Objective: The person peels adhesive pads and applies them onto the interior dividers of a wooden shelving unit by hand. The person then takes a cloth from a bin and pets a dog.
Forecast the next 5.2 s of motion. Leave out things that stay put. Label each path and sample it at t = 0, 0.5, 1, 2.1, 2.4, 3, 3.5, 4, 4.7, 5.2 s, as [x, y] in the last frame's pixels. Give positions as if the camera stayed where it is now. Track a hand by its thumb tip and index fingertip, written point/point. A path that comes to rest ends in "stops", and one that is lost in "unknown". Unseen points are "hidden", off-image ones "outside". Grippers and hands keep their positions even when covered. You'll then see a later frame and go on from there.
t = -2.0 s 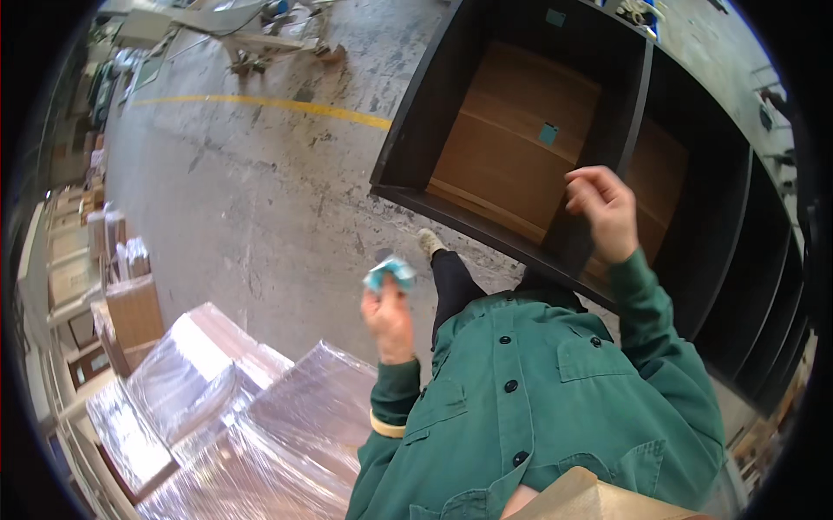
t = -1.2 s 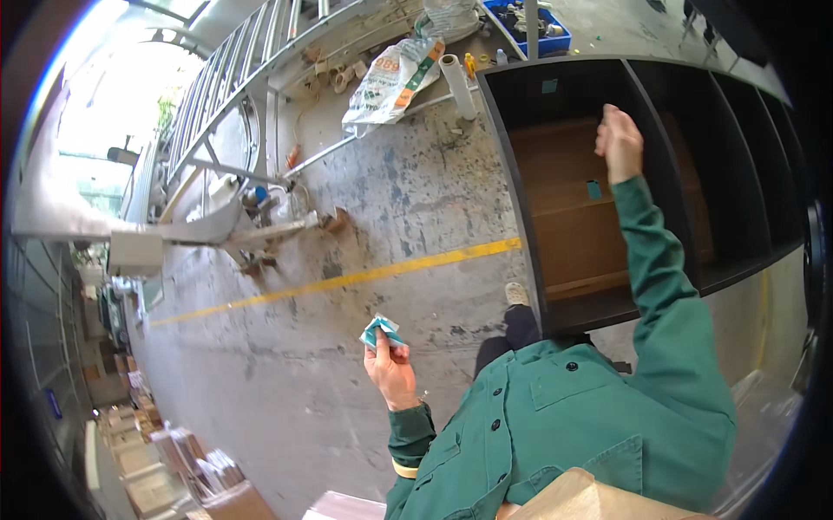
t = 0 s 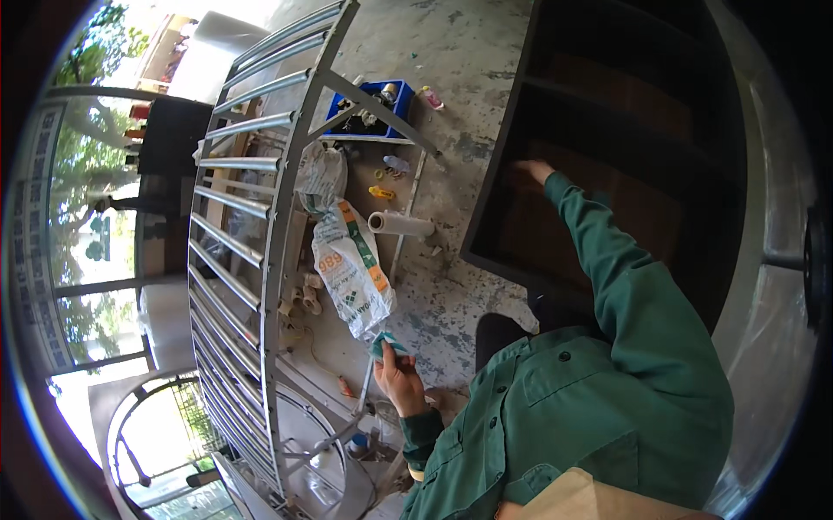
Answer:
bunch of teal adhesive pads: [387, 346] [447, 202] [468, 201] [469, 199] [468, 200] [470, 199] [469, 200] [469, 201] [484, 198] [497, 186]
small teal adhesive pad: hidden hidden hidden hidden hidden hidden [503, 186] [508, 189] [551, 187] hidden
left hand: [382, 343]/[386, 344] [446, 198]/[449, 203] [466, 199]/[472, 201] [468, 197]/[473, 199] [468, 198]/[472, 199] [470, 198]/[474, 200] [470, 199]/[473, 200] [468, 199]/[472, 200] [481, 193]/[486, 202] [504, 184]/[512, 191]
right hand: [513, 162]/[508, 165] [511, 173]/[504, 179] [498, 189]/[494, 186] [500, 174]/[493, 183] [498, 180]/[492, 182] [501, 178]/[495, 183] [497, 186]/[494, 189] [505, 192]/[504, 195] [551, 199]/[552, 198] [520, 211]/[522, 200]

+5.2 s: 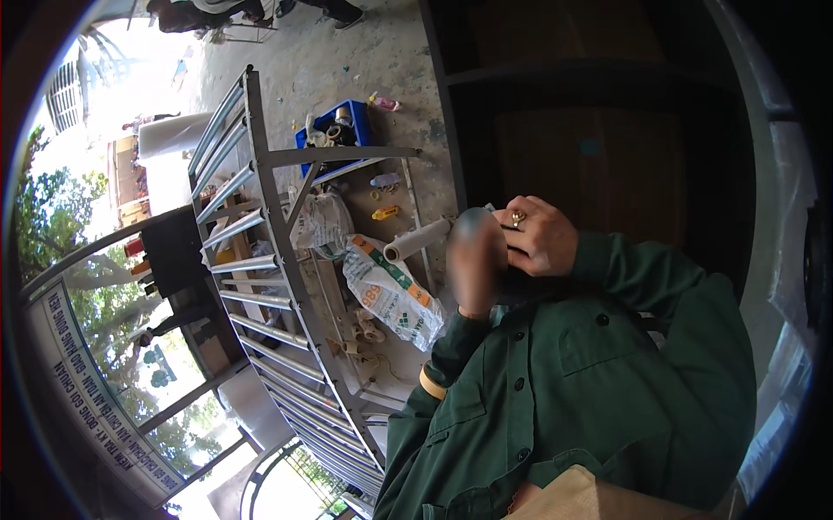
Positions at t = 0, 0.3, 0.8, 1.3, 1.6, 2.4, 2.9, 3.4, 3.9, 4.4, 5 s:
bunch of teal adhesive pads: [471, 224] [475, 245] [490, 259] [498, 259] [487, 263] [429, 229] [340, 231] [311, 146] [289, 28] outside outside
small teal adhesive pad: [591, 148] [591, 148] [591, 148] [596, 151] [574, 142] [330, 251] hidden hidden hidden hidden hidden
left hand: [478, 220]/[488, 220] [473, 242]/[476, 245] [488, 264]/[488, 255] [498, 264]/[495, 252] [487, 270]/[484, 259] [430, 226]/[443, 224] [340, 227]/[347, 228] [314, 144]/[314, 138] [298, 28]/[294, 22] outside outside
right hand: [503, 247]/[500, 234] [559, 167]/[560, 165] [597, 147]/[594, 146] [595, 150]/[598, 145] [583, 153]/[587, 152] [447, 228]/[451, 214] [349, 228]/[352, 221] [400, 118]/[407, 119] [369, 52]/[371, 51] [534, 90]/[537, 92] [534, 140]/[538, 145]

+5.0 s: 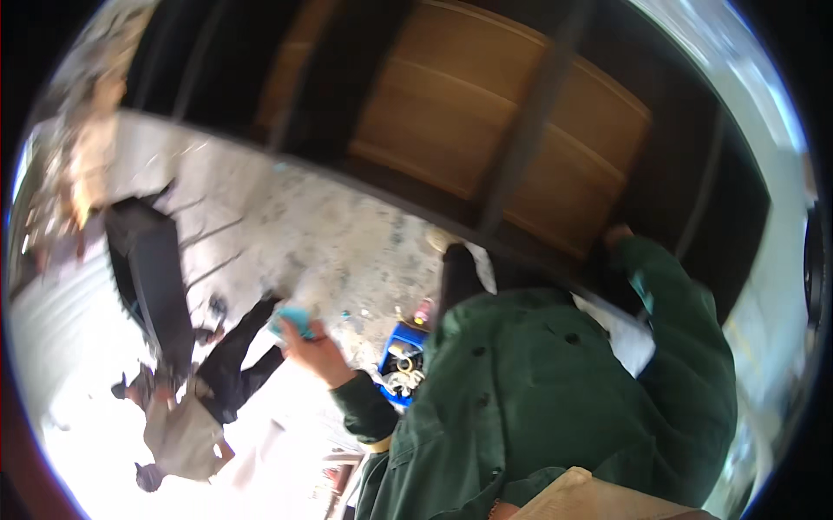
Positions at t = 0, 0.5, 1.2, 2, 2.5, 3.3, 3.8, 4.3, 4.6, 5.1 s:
bunch of teal adhesive pads: [290, 322] [310, 337] [301, 353] [309, 343] [306, 355] [327, 310] [404, 274] [372, 265] [365, 264] [370, 288]
small teal adhesive pad: hidden hidden hidden hidden hidden [614, 259] [486, 266] hidden hidden hidden
left hand: [281, 321]/[288, 315] [300, 338]/[308, 333] [293, 356]/[297, 347] [300, 348]/[308, 340] [301, 355]/[307, 348] [315, 305]/[326, 303] [395, 268]/[406, 268] [371, 269]/[388, 262] [361, 271]/[373, 262] [379, 295]/[377, 278]
right hand: [608, 243]/[609, 241] [576, 193]/[577, 192] [538, 183]/[535, 181] [512, 200]/[507, 195] [597, 233]/[598, 228] [613, 247]/[614, 241] [491, 265]/[488, 246] [394, 260]/[394, 249] [371, 265]/[362, 234] [367, 267]/[371, 270]

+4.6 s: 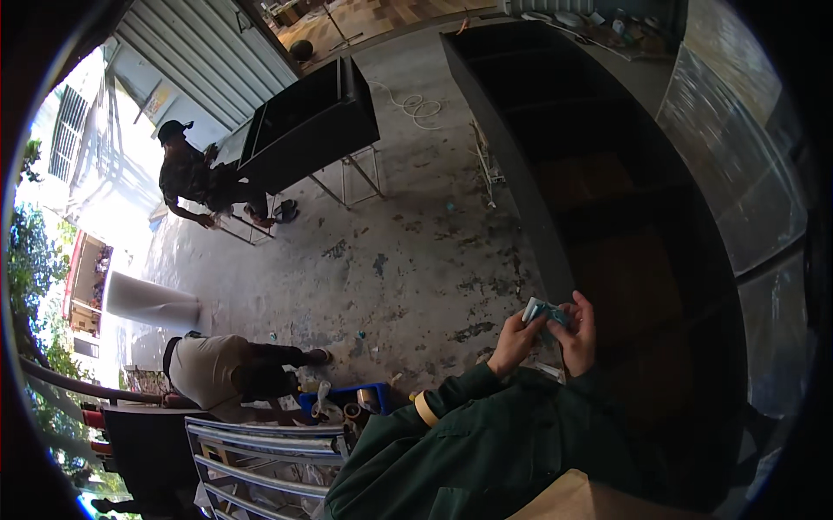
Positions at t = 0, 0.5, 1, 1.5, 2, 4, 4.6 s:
bunch of teal adhesive pads: [548, 313] [532, 328] [537, 311] [553, 268] [560, 252] [481, 197] [451, 241]
left hand: [542, 314]/[546, 318] [532, 337]/[535, 328] [533, 315]/[537, 303] [538, 251]/[545, 261] [556, 250]/[556, 255] [472, 196]/[480, 183] [446, 239]/[449, 232]
right hand: [558, 316]/[567, 299] [552, 315]/[547, 320] [542, 319]/[549, 315] [557, 275]/[567, 270] [560, 258]/[570, 250] [494, 187]/[490, 189] [490, 276]/[485, 282]

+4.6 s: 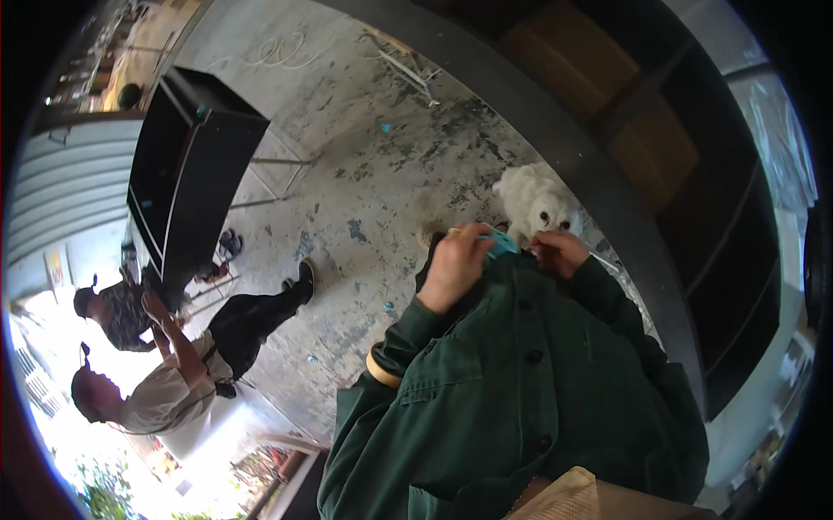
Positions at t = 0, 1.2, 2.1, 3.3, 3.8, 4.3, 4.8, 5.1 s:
bunch of teal adhesive pads: [498, 243] [497, 220] [508, 243] hidden hidden hidden hidden hidden
left hand: [489, 242]/[487, 230] [492, 210]/[488, 211] [466, 217]/[466, 215] [382, 271]/[373, 269] [348, 265]/[352, 264] [348, 271]/[355, 276] [352, 276]/[359, 276] [428, 335]/[435, 332]
right hand: [540, 235]/[534, 241] [540, 237]/[539, 233] [516, 236]/[515, 243] [459, 215]/[459, 216] [339, 227]/[333, 215] [499, 188]/[503, 186] [373, 123]/[377, 121] [331, 177]/[335, 174]

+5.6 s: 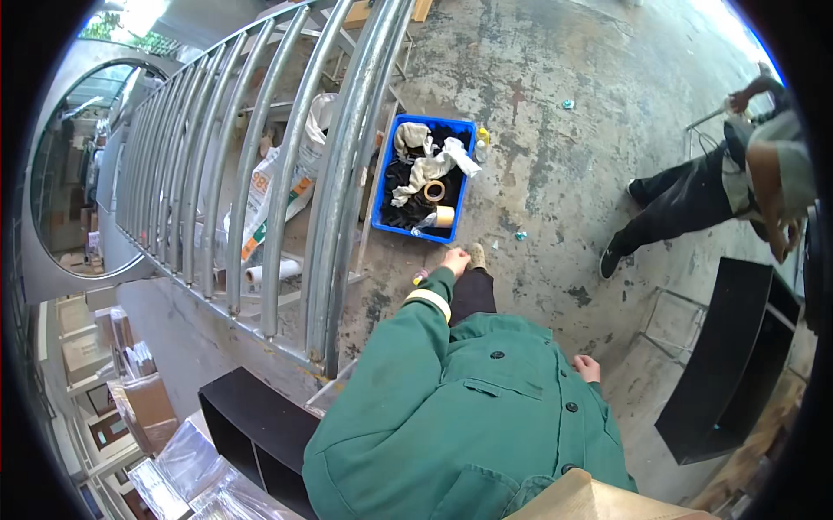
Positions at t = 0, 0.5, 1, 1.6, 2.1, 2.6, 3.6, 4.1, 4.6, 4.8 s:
white cloth: [459, 156] [459, 156] [459, 156] [460, 162] [490, 132] [528, 116] [603, 248] [533, 411] hidden hidden
left hand: [471, 256]/[468, 258] [473, 198]/[468, 198] [466, 183]/[459, 187] [459, 165]/[457, 169] [467, 149]/[471, 154] [505, 110]/[496, 130] [615, 191]/[622, 208] [565, 304]/[567, 292] [549, 313]/[558, 303] [555, 301]/[565, 290]
right hand: [579, 355]/[577, 356] [564, 277]/[567, 278] [524, 288]/[542, 272] [507, 289]/[533, 279] [515, 209]/[510, 224] [525, 104]/[518, 114] [598, 282]/[606, 272] [515, 409]/[531, 401] [390, 361]/[389, 359] [395, 356]/[394, 354]

